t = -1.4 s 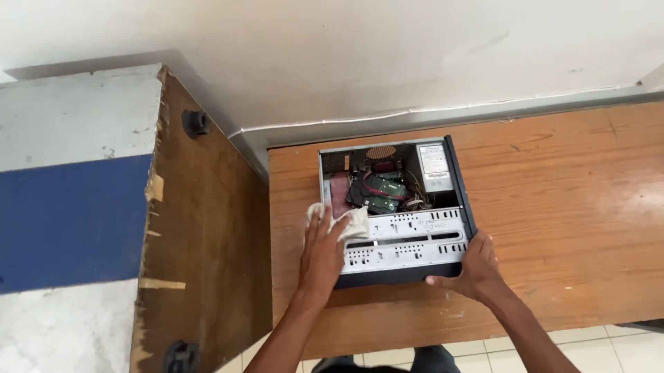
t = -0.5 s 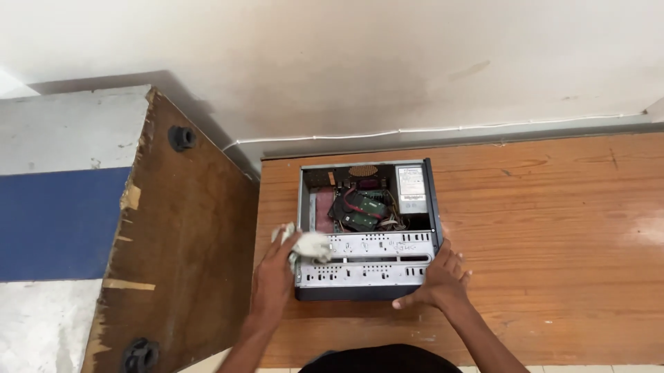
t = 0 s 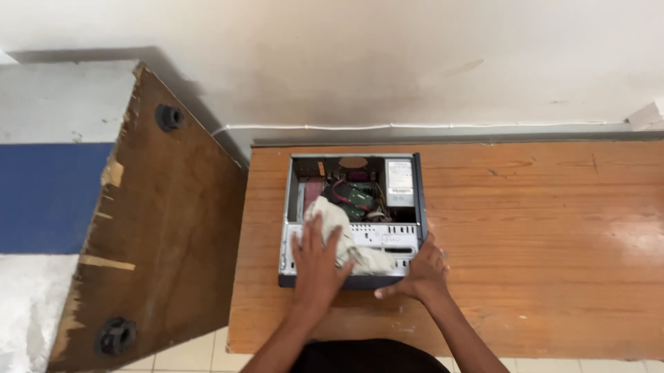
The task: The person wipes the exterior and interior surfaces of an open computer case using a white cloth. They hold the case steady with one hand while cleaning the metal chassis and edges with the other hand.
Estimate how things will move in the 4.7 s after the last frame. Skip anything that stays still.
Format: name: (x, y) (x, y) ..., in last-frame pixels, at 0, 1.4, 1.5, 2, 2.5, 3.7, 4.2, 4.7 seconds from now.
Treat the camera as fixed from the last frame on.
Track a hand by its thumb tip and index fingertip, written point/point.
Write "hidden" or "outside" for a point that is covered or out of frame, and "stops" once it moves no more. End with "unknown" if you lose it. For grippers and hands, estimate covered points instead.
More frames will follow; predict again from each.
white cloth: (342, 238) (356, 240) (325, 237) (371, 241) (326, 238) (397, 262) (400, 234) (386, 242)
left hand: (351, 262)/(338, 224) (345, 267)/(353, 236) (315, 263)/(322, 233) (352, 276)/(368, 241) (314, 267)/(327, 238) (301, 247)/(282, 233) stops
right hand: (378, 297)/(434, 233) (380, 297)/(434, 228) (380, 295)/(436, 229) (378, 294)/(432, 227) (381, 294)/(436, 225) (389, 298)/(363, 272) (372, 256)/(379, 223) (370, 241)/(377, 206)

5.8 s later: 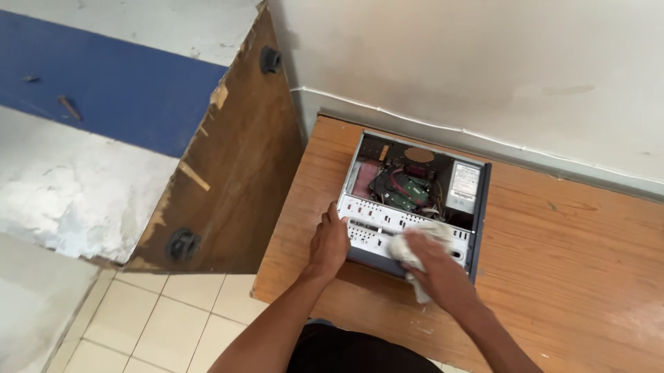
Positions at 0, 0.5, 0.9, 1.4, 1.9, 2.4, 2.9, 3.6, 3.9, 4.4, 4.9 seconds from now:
white cloth: (419, 250) (368, 224) (438, 270) (362, 229) (432, 242) (400, 245) (408, 220) (355, 211) (353, 206) stops
left hand: (347, 219)/(335, 203) (343, 232)/(333, 201) (339, 222)/(330, 203) (338, 221)/(330, 202) (342, 219)/(333, 202) (391, 282)/(383, 239) (422, 257)/(429, 233) (344, 220)/(355, 205) (355, 211)/(350, 197) (353, 204)/(344, 194) (356, 204)/(347, 194)
right hand: (402, 270)/(402, 232) (348, 236)/(356, 212) (427, 264)/(444, 244) (345, 235)/(362, 209) (404, 239)/(441, 223) (426, 247)/(448, 214) (438, 248)/(452, 221) (450, 246)/(454, 227) (445, 238)/(451, 224) (441, 233)/(449, 226) (444, 231)/(453, 224)

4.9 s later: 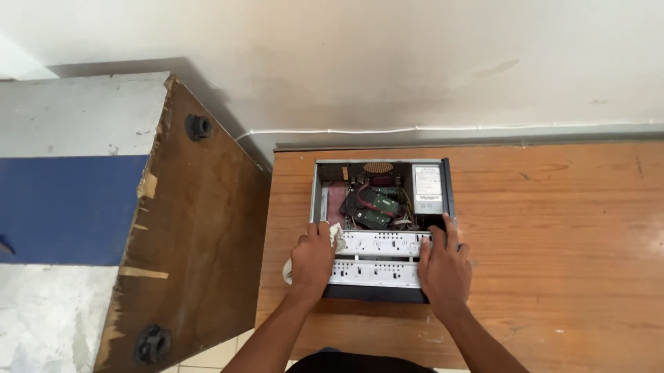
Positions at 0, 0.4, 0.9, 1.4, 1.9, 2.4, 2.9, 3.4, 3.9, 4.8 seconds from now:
white cloth: (332, 239) (328, 259) (329, 262) (332, 241) (333, 239) (331, 253) (334, 255) (337, 239) (346, 255) (343, 244)
left hand: (335, 238)/(322, 232) (331, 259)/(319, 253) (330, 260)/(318, 254) (334, 238)/(322, 231) (336, 234)/(324, 231) (333, 249)/(320, 248) (340, 257)/(326, 248) (340, 235)/(330, 231) (351, 253)/(339, 249) (345, 241)/(336, 233)

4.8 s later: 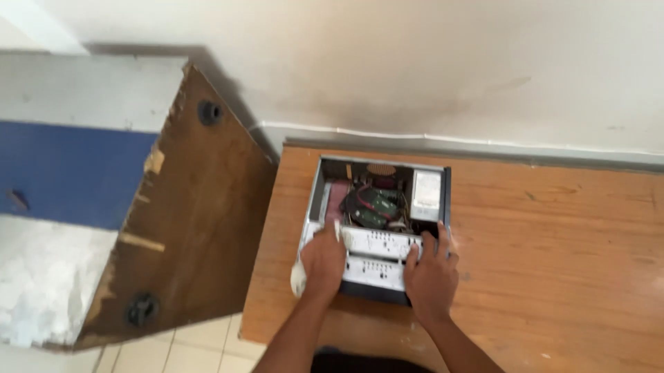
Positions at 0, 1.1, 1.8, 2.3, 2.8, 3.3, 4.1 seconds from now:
white cloth: (336, 237) (349, 251) (358, 232) (357, 236) (368, 232) (375, 234) (389, 256)
left hand: (338, 235)/(331, 226) (353, 245)/(342, 243) (350, 245)/(350, 226) (358, 245)/(348, 228) (369, 238)/(357, 224) (371, 242)/(367, 226) (385, 274)/(389, 256)

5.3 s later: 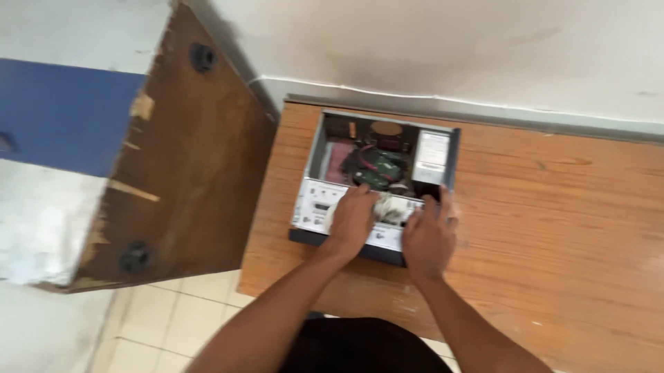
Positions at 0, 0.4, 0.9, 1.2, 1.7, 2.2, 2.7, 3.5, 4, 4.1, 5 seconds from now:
white cloth: (387, 209) (381, 219) (371, 218) (360, 234) (344, 230) (338, 213) (328, 194) (318, 220) (318, 212) stops
left hand: (369, 222)/(379, 205) (364, 231)/(376, 211) (354, 229)/(366, 213) (345, 237)/(353, 221) (327, 235)/(339, 217) (325, 224)/(333, 205) (317, 212)/(317, 190) (311, 232)/(311, 208) (304, 227)/(308, 207) (308, 214)/(310, 196) (309, 220)/(310, 200)

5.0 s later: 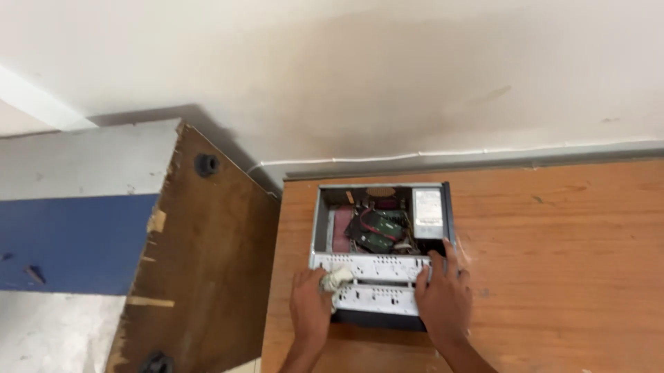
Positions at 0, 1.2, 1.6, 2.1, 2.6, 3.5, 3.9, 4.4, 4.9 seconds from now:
white cloth: (336, 280) (343, 262) (348, 265) (362, 266) (370, 256) (391, 269) (390, 266) (407, 293) (407, 294)
left hand: (327, 292)/(325, 272) (345, 267)/(332, 258) (342, 271)/(341, 255) (357, 275)/(356, 260) (359, 261)/(363, 248) (378, 276)/(381, 261) (384, 271)/(383, 258) (402, 295)/(396, 275) (405, 288)/(402, 272)

